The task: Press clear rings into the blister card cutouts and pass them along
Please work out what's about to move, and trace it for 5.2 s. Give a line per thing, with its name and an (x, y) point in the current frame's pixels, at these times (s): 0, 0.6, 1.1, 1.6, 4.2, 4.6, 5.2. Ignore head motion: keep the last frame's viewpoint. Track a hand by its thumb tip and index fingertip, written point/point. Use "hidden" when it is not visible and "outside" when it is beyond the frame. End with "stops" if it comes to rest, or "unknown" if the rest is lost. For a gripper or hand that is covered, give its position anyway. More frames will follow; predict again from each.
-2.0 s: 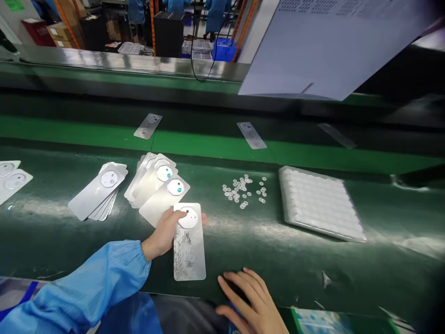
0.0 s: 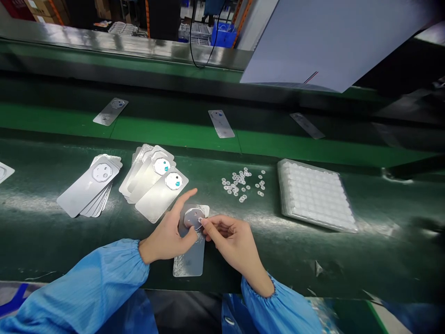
silver phone back panel: (191, 242) (190, 240) (193, 237) (192, 236) hidden hidden (87, 184)
silver phone back panel: (111, 111) (111, 111) (111, 111) (111, 111) (219, 234) (169, 204) (169, 204)
silver phone back panel: (221, 123) (221, 123) (221, 123) (221, 123) (160, 100) (180, 153) (207, 223)
left hand: (197, 228)/(197, 192) (197, 227)/(183, 184) (201, 209)/(190, 188) (202, 212)/(192, 190) (185, 104)/(181, 100) unknown
right hand: (201, 220)/(201, 229) (198, 219)/(199, 229) (211, 208)/(204, 221) (201, 219)/(203, 227) (228, 233)/(219, 220) (193, 207)/(191, 194) (223, 233)/(212, 238)

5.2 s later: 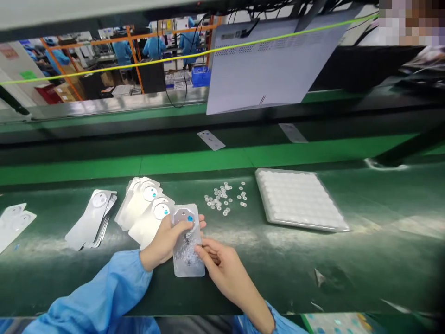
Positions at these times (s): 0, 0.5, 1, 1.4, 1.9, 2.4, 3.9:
silver phone back panel: (188, 240) (189, 259) (190, 265) (193, 265) (193, 272) (185, 250) (187, 256)
small clear ring: hidden hidden hidden hidden (223, 213) (214, 225) (196, 236)
left hand: (195, 221)/(197, 217) (196, 234)/(197, 242) (193, 233)/(195, 237) (196, 232)/(205, 233) (199, 236)/(205, 237) (189, 229)/(191, 216) (194, 239)/(178, 207)
right hand: (197, 247)/(193, 254) (205, 242)/(194, 232) (203, 234)/(198, 238) unknown

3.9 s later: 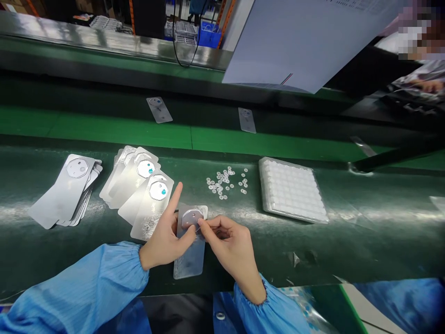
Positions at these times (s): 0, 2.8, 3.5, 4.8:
silver phone back panel: (190, 242) hidden (48, 172) (48, 172)
silver phone back panel: (159, 109) (172, 180) (165, 227) (176, 245)
left hand: (200, 225)/(179, 186) (179, 173)/(178, 165) (176, 204)/(175, 212) (182, 211)/(188, 213)

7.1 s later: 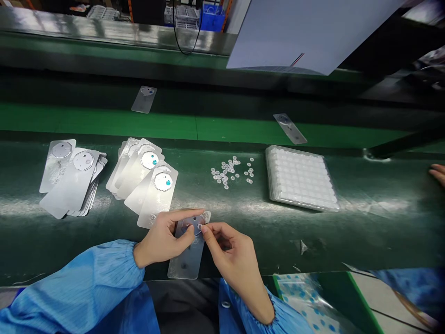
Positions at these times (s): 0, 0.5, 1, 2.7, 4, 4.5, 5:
silver phone back panel: (188, 245) (187, 245) (189, 246) hidden (66, 169) stops
silver phone back panel: (144, 99) (144, 99) (144, 99) (144, 86) (184, 236) (192, 232) (213, 234)
left hand: (195, 229)/(205, 211) (195, 229)/(204, 210) (200, 224)/(194, 199) (145, 119)/(147, 117) (191, 209)/(192, 218) (195, 209)/(200, 210) (209, 210)/(202, 205)
right hand: (203, 228)/(199, 234) (201, 226)/(199, 233) (204, 220)/(207, 227) (201, 205)/(188, 197) (199, 214)/(191, 215) (369, 272)/(361, 278) (325, 259)/(307, 246)

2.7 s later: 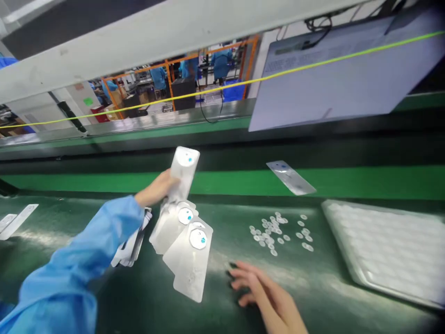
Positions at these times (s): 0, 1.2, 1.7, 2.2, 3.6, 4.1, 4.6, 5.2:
silver phone back panel: (182, 174) (218, 308) (225, 305) (247, 314) outside outside outside outside
left hand: (183, 184)/(184, 181) (227, 277)/(230, 289) (231, 277)/(239, 280) (248, 282)/(242, 273) (265, 302)/(242, 277) (246, 294)/(260, 287) (245, 292)/(243, 293) (234, 276)/(235, 286)
right hand: (236, 273)/(225, 261) (238, 286)/(229, 284) outside outside (261, 331)/(243, 309) (267, 333)/(250, 316) (264, 326)/outside (260, 320)/outside

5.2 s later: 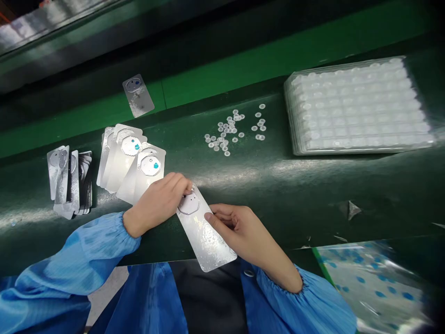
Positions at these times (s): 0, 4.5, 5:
silver phone back panel: (205, 227) hidden (35, 190)
silver phone back panel: (138, 96) (154, 195) (162, 206)
left hand: (184, 189)/(186, 197) (172, 183)/(171, 174) (153, 187)/(163, 188)
right hand: (203, 214)/(201, 226) (158, 211)/(174, 225) (163, 218)/(174, 230)

